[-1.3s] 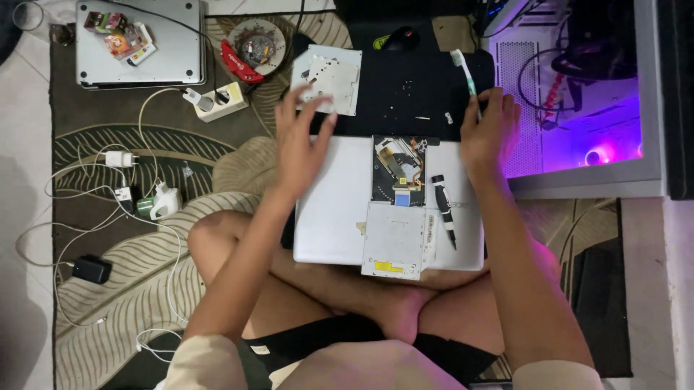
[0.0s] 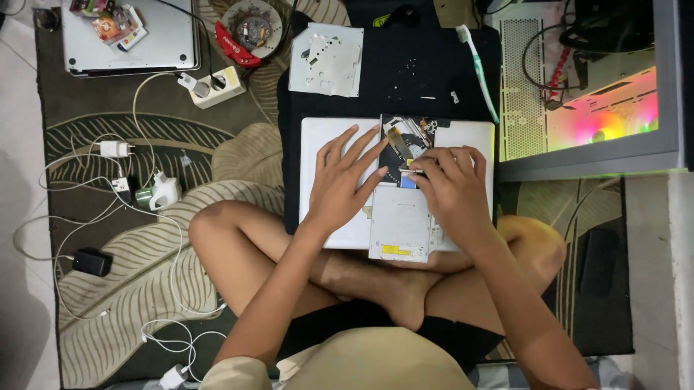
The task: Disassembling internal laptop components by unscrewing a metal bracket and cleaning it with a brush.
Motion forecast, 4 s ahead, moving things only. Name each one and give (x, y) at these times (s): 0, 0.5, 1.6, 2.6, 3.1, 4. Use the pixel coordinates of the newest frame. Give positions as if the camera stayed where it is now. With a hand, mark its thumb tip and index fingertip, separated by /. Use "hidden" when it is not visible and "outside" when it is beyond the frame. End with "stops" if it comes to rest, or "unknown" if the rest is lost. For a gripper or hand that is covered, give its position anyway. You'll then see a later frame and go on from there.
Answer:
black and silver screwdriver: (453, 194) (453, 194) (453, 194) (453, 194) (470, 187) (511, 162)
orange ribbon cable: (398, 142) (398, 142) (398, 142) (398, 142) (398, 142) (378, 112)
left hand: (386, 169)/(388, 141) (386, 170)/(388, 144) (385, 171)/(386, 144) (387, 168)/(393, 147) (388, 151)/(410, 119) (383, 118)/(371, 79)
right hand: (410, 173)/(410, 166) (411, 172)/(412, 171) (398, 128)/(402, 125) (448, 183)/(468, 179) (453, 180)/(464, 185) (494, 170)/(555, 144)

